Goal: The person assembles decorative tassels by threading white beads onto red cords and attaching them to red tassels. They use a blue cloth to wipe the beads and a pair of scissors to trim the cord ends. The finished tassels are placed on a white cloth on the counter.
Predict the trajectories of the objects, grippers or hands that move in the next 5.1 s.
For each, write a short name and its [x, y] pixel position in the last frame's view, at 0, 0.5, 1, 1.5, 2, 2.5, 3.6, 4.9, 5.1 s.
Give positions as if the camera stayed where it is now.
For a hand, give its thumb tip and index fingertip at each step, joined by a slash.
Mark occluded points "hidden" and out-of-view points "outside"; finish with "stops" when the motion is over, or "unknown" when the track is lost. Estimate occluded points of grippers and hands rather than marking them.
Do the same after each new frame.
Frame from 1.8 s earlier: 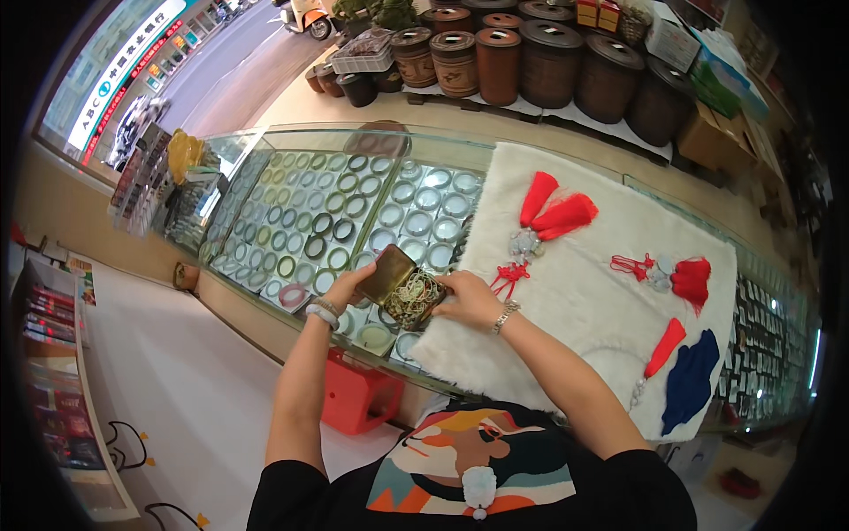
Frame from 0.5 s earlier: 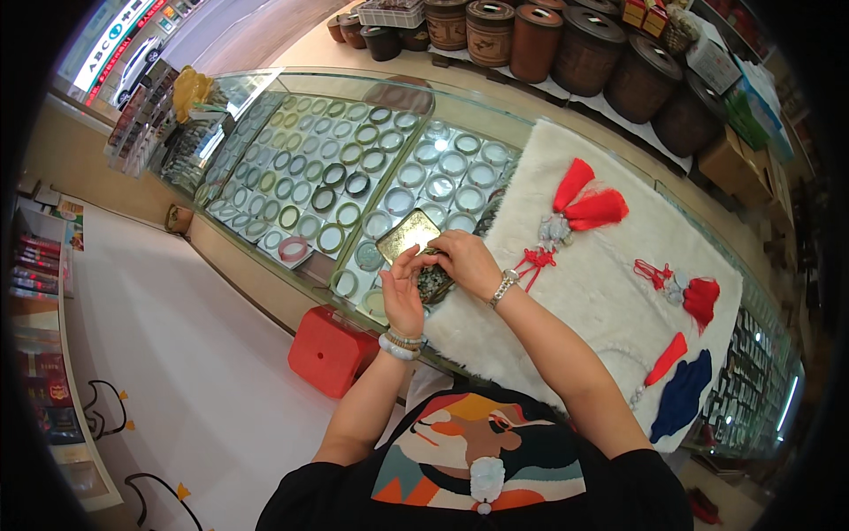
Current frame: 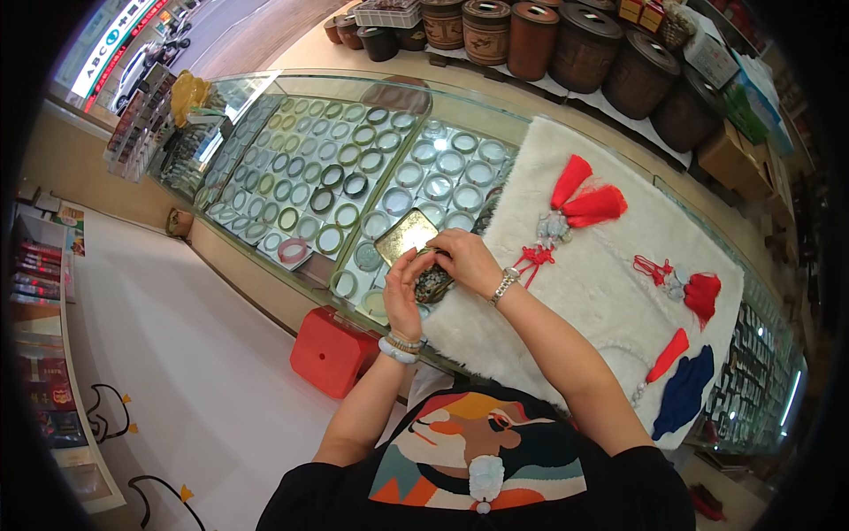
small hinged metal tin with yellow lid: [418, 259] [418, 259] [418, 259] [418, 259] [420, 256] [441, 260] [355, 311] hidden hidden
small dark clip: [430, 250] [432, 251] [434, 251] [438, 252] [447, 257] [463, 250] hidden hidden hidden
left hand: [384, 272]/[415, 249] [422, 269]/[421, 253] [423, 282]/[425, 258] [396, 275]/[396, 246] [371, 252]/[364, 235] [457, 281]/[421, 226] [375, 326]/[352, 324] [432, 250]/[422, 242] [440, 265]/[427, 254]
right hand: [437, 256]/[433, 247] [436, 258]/[432, 248] [438, 258]/[432, 247] [436, 262]/[431, 248] [463, 274]/[449, 259] [462, 256]/[465, 243] [448, 273]/[448, 253] [428, 351]/[414, 281] [439, 355]/[422, 287]

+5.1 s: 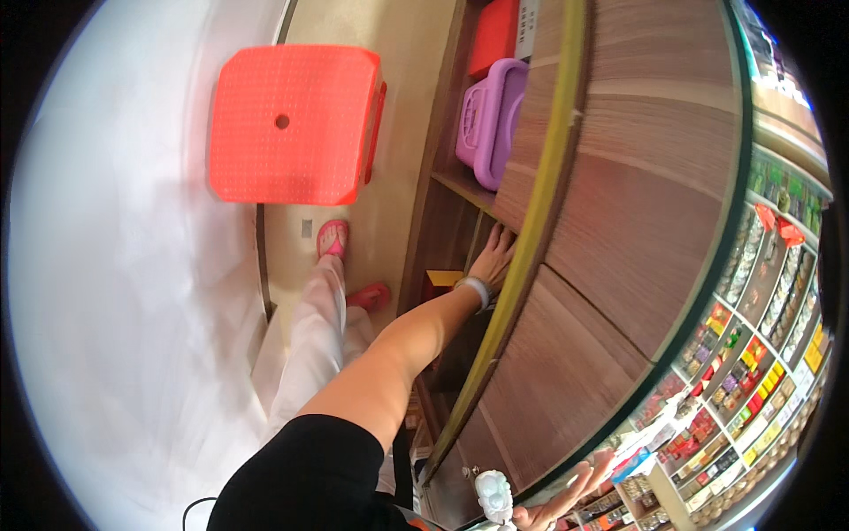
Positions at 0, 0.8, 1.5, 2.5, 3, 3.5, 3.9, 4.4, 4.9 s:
small dark clip: hidden hidden hidden hidden hidden [797, 336] [709, 453] hidden hidden
left hand: [506, 264]/[519, 241] [273, 272]/[258, 246] outside unknown
right hand: [503, 512]/[589, 465] [483, 470]/[542, 428] [554, 441]/[584, 407] [725, 31]/[728, 62] [736, 37]/[718, 45] [790, 368]/[787, 343] [703, 470]/[703, 457] unknown

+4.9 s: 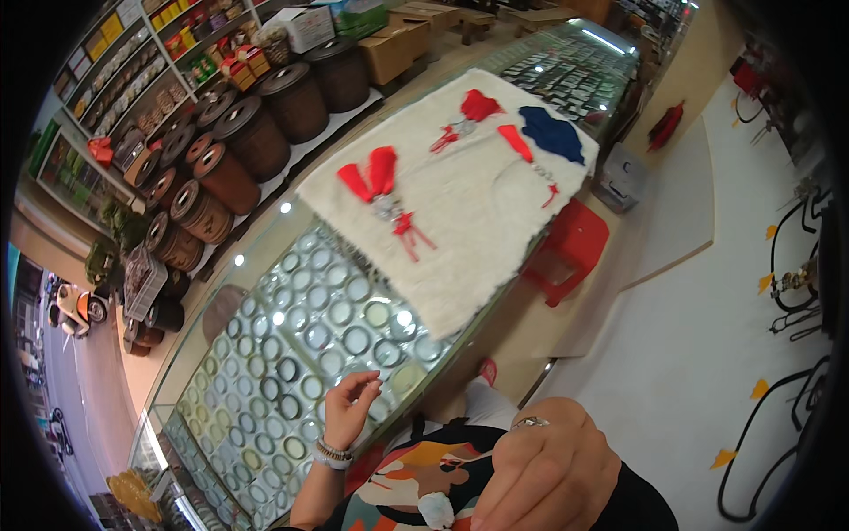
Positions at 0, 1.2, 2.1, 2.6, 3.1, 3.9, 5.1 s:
single red tassel with pale beads and cord loop: [528, 157] [528, 157] [528, 156] [514, 175] [517, 174] [530, 113] [519, 130]
left hand: [377, 386]/[378, 376] [526, 224]/[522, 218] [538, 203]/[539, 209] [487, 202]/[486, 206] [483, 201]/[483, 204] [524, 126]/[523, 131] [481, 133]/[486, 131]
right hand: outside [562, 186]/[557, 179] [566, 133]/[555, 132] [536, 138]/[530, 126] [537, 137]/[530, 133] [531, 154]/[520, 145] [521, 147]/[518, 152]

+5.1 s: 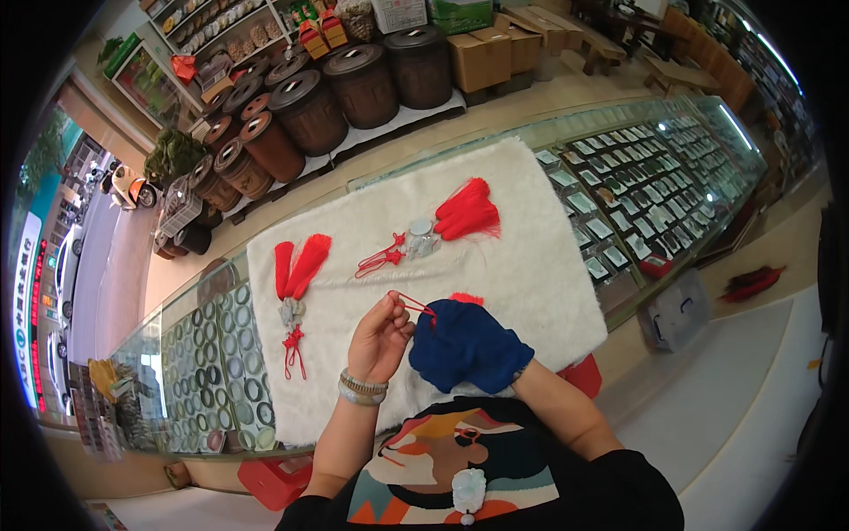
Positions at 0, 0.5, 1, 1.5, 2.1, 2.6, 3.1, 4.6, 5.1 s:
single red tassel with pale beads and cord loop: [443, 311] [437, 320] [445, 320] [446, 310] [455, 311] [443, 331] [436, 337] [458, 321] [456, 341]
dark blue cloth: [467, 346] [469, 352] [471, 352] [467, 352] [473, 350] [474, 346] [479, 340] [488, 351] [493, 339]
left hand: [383, 297]/[394, 295] [386, 316]/[396, 315] [396, 327]/[409, 311] [416, 333]/[414, 314] [433, 329]/[435, 324] [446, 335]/[437, 325] [443, 330]/[441, 329] [446, 338]/[445, 336] [455, 343]/[455, 341]
right hand: [425, 339]/[426, 338] [431, 359]/[437, 345] [427, 341]/[433, 344] [426, 355]/[440, 350] [430, 342]/[424, 323] [455, 312]/[433, 298] [440, 334]/[445, 322] [446, 342]/[449, 341] [479, 295]/[468, 314]

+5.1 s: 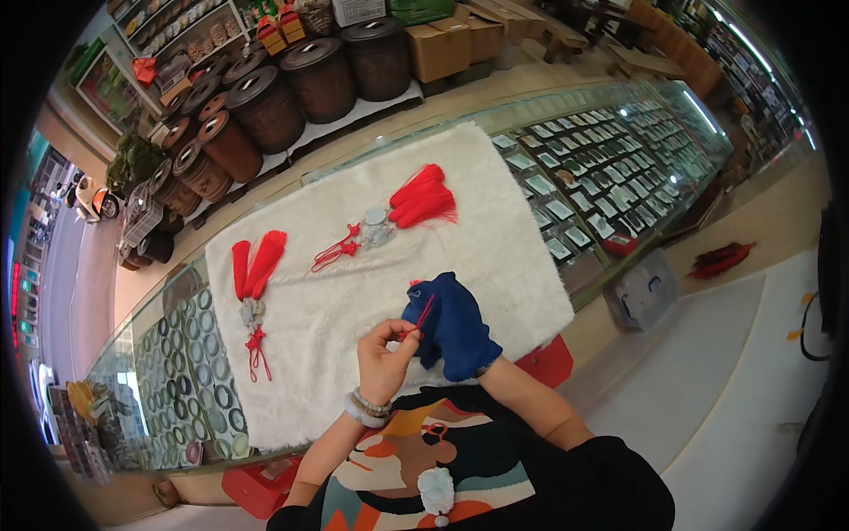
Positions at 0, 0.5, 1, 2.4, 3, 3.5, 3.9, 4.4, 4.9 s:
single red tassel with pale beads and cord loop: [415, 329] [415, 330] [420, 298] [417, 322] [413, 328] [411, 340] [411, 335] stops
dark blue cloth: [454, 325] [475, 308] [448, 339] [464, 313] [479, 315] [442, 329] [469, 304] [450, 333] [476, 289]
left hand: [417, 332]/[416, 330] [403, 326]/[405, 323] [411, 333]/[411, 328] [415, 331]/[407, 323] [388, 312]/[395, 305] [409, 336]/[419, 330] [405, 336]/[405, 310] [411, 330]/[398, 282] [403, 331]/[396, 305]
right hand: [437, 281]/[427, 302] [434, 289]/[446, 292] [410, 343]/[403, 303] [427, 304]/[431, 275] [445, 304]/[434, 283] [406, 324]/[391, 317] [438, 300]/[439, 284] [410, 325]/[401, 320] [444, 274]/[445, 263]

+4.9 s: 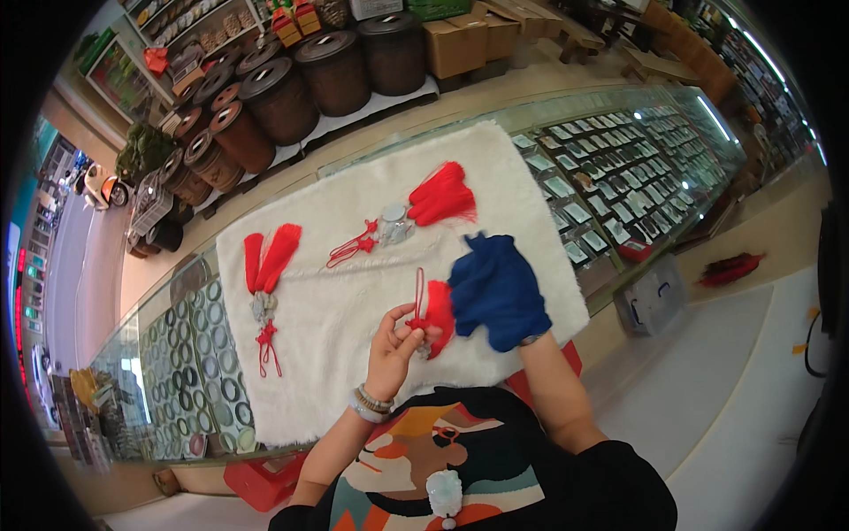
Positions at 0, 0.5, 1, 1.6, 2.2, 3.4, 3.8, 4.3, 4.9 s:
dark blue cloth: [496, 291] [466, 331] [465, 332] [470, 330] [465, 326] [469, 325] [471, 327] [457, 329] [458, 327]
left hand: [419, 331]/[413, 303] [415, 320]/[418, 316] [413, 314]/[414, 312] [422, 314]/[427, 318] [423, 300]/[428, 299] [423, 319]/[427, 319] [409, 313]/[421, 313] stops
right hand: [465, 275]/[465, 263] [428, 325]/[429, 314] [432, 321]/[436, 318] [435, 316]/[437, 303] [434, 317]/[431, 312] [433, 326]/[435, 322] [431, 323]/[427, 309] [422, 334]/[424, 330] [424, 326]/[424, 317]

